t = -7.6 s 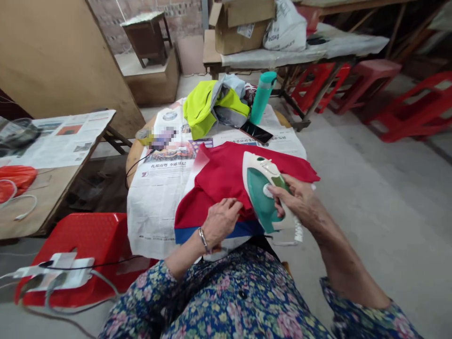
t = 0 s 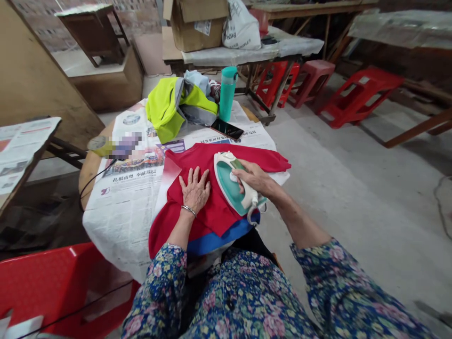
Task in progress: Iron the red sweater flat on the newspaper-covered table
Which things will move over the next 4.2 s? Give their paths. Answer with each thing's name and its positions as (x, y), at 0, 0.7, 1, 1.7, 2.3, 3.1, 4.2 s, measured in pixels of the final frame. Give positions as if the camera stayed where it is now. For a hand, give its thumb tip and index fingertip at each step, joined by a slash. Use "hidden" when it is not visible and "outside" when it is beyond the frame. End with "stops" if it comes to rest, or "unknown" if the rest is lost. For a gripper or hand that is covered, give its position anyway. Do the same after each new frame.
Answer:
green and white iron: (236, 184) (246, 205) (239, 191) (227, 199) (207, 185) (196, 201) (200, 201)
red sweater with blue hem: (210, 196) (210, 196) (210, 196) (198, 201) (179, 200) (179, 200) (190, 190)
left hand: (206, 183)/(208, 170) (204, 182)/(204, 169) (204, 183)/(205, 169) (181, 202)/(191, 202) (90, 202)/(105, 192) (177, 204)/(177, 185) (162, 222)/(159, 224)
right hand: (228, 170)/(232, 172) (239, 194)/(238, 193) (234, 179)/(236, 180) (220, 195)/(213, 185) (191, 174)/(199, 173) (182, 186)/(184, 183) (183, 190)/(184, 186)

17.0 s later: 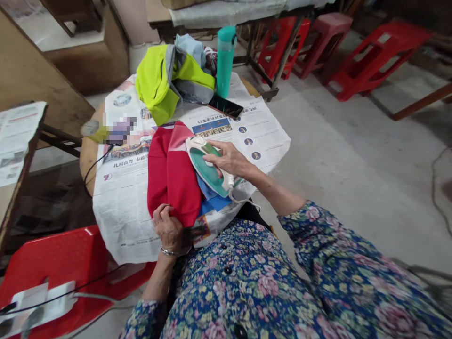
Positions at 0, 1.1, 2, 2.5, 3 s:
green and white iron: (210, 166) (184, 182) (277, 172) (229, 176) (198, 178)
red sweater with blue hem: (180, 174) (180, 174) (204, 162) (218, 154) (218, 154)
right hand: (202, 159)/(195, 148) (173, 175)/(165, 164) (280, 164)/(282, 134) unknown

